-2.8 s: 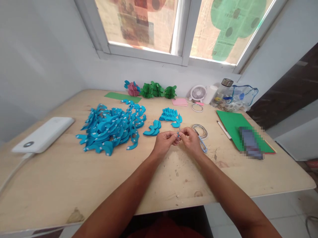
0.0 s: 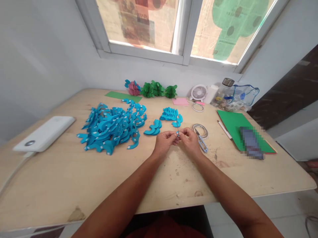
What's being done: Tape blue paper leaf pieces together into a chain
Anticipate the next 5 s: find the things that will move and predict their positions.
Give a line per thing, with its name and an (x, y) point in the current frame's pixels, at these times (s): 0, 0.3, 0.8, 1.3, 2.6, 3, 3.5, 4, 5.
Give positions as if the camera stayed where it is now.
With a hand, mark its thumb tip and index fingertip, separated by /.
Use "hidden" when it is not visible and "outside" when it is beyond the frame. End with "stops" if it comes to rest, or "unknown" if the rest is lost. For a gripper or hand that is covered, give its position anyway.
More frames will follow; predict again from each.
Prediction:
blue paper leaf piece: (178, 134) (180, 131) (182, 130) (182, 131) (176, 132) (173, 131) (171, 132) (172, 135) (175, 139)
light blue thread snips: (201, 143) (201, 143) (201, 143) (201, 143) (201, 143) (201, 143) (201, 143) (202, 138) (204, 131)
left hand: (179, 134)/(180, 137) (178, 133)/(179, 135) (179, 134)/(179, 136) (178, 134)/(178, 136) (176, 131)/(174, 128) (174, 131)/(173, 126) (173, 132)/(173, 129) (175, 132)/(172, 131) (178, 136)/(176, 135)
right hand: (180, 134)/(179, 135) (183, 131)/(182, 131) (179, 134)/(182, 137) (180, 134)/(181, 137) (177, 135)/(178, 140) (175, 136)/(178, 141) (176, 136)/(174, 142) (187, 130)/(186, 135) (203, 125)/(205, 129)

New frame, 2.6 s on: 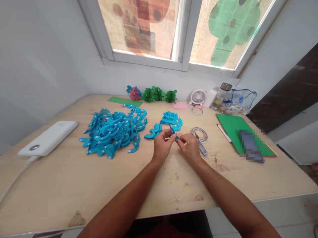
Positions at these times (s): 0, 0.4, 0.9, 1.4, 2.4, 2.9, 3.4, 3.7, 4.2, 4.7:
blue paper leaf piece: (175, 136) (173, 134) (171, 136) (172, 139) (175, 142) (173, 142) (173, 142) (169, 142) (170, 142) (168, 140)
light blue thread snips: (202, 148) (202, 148) (202, 148) (202, 143) (203, 135) (199, 139) (193, 141) (192, 142) (185, 146) (196, 134)
thin white tape roll: (198, 134) (198, 134) (198, 134) (198, 134) (200, 136) (189, 139) (185, 140) (184, 142) (180, 140) (178, 134)
left hand: (176, 135)/(174, 132) (174, 135)/(173, 130) (173, 136)/(173, 133) (175, 135)/(172, 135) (178, 139)/(176, 138) (177, 138)/(177, 136) (178, 140)/(180, 137) (179, 137)/(175, 141) (180, 138)/(176, 141) (174, 134)/(174, 134)
right hand: (177, 139)/(178, 144) (175, 140)/(178, 145) (175, 139)/(174, 145) (186, 133)/(186, 138) (202, 128)/(204, 132) (198, 130)/(197, 134) (192, 132)/(192, 135) (190, 134)/(189, 136) (184, 140)/(184, 141) (198, 127)/(197, 130)

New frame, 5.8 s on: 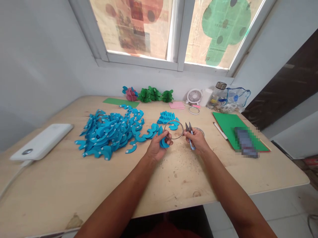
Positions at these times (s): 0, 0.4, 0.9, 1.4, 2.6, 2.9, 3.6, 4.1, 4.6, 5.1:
light blue thread snips: (190, 136) (193, 133) (193, 136) (191, 136) (186, 137) (184, 138) (181, 136) stops
thin white tape roll: (174, 130) (170, 126) (171, 140) (174, 139) (172, 135) stops
left hand: (170, 133)/(167, 134) (168, 131)/(166, 133) (172, 131)/(170, 139) (176, 136)/(177, 135) stops
right hand: (184, 132)/(184, 133) (187, 131)/(186, 131) (187, 135)/(185, 136) (186, 138)/(183, 138) (185, 130)/(178, 134) (184, 131)/(177, 140) (180, 133)/(177, 141) (179, 134)/(177, 140) stops

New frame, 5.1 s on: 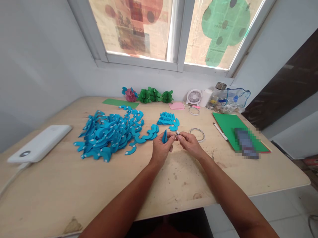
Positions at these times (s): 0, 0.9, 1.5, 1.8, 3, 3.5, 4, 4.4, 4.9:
left hand: (176, 135)/(175, 136) (176, 136)/(175, 137) (176, 136)/(175, 138) (176, 136)/(174, 137) (174, 134)/(172, 133) (174, 135)/(169, 130) (175, 135)/(169, 131) (175, 135)/(169, 131) (177, 138)/(175, 133)

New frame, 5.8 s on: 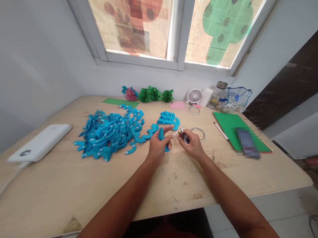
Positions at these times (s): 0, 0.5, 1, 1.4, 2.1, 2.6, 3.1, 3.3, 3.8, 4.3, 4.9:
light blue thread snips: (183, 136) (185, 134) (184, 134) (182, 135) (180, 136) (184, 135) (185, 135) (185, 135) (209, 126) (195, 131) (195, 132)
thin white tape roll: (173, 138) (175, 138) (174, 138) (174, 139) (174, 139) (174, 139) (176, 139) (177, 139) (196, 129) (194, 134) (194, 134)
left hand: (175, 135)/(173, 129) (178, 137)/(177, 138) (178, 135)/(175, 137) (178, 136)/(176, 137) (179, 137)/(177, 138) (178, 136)/(176, 137) (178, 138)/(179, 137) (178, 136)/(179, 134) (174, 135)/(173, 132) (173, 136)/(173, 133) (175, 138)/(175, 135)
right hand: (179, 138)/(182, 140) (179, 137)/(181, 138) (179, 136)/(182, 137) (177, 138)/(179, 137) (177, 139)/(177, 137) (178, 138)/(181, 137) (180, 137)/(182, 139) (180, 137)/(183, 139) (203, 124)/(203, 126) (193, 133)/(193, 134) (194, 134)/(194, 134)

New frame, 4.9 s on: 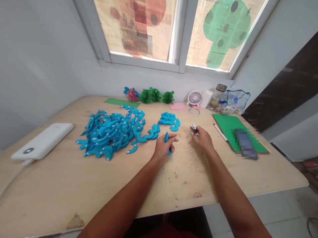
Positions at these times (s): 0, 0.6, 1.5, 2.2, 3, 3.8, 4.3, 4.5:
light blue thread snips: (195, 132) (190, 133) (191, 133) (194, 132) (180, 141) stops
thin white tape roll: (194, 135) (191, 134) (188, 133) stops
right hand: (194, 135)/(194, 135) (191, 135)/(189, 134) (191, 135)/(191, 134) (192, 132)/(193, 134) (183, 143)/(180, 140) (182, 144)/(180, 142) stops

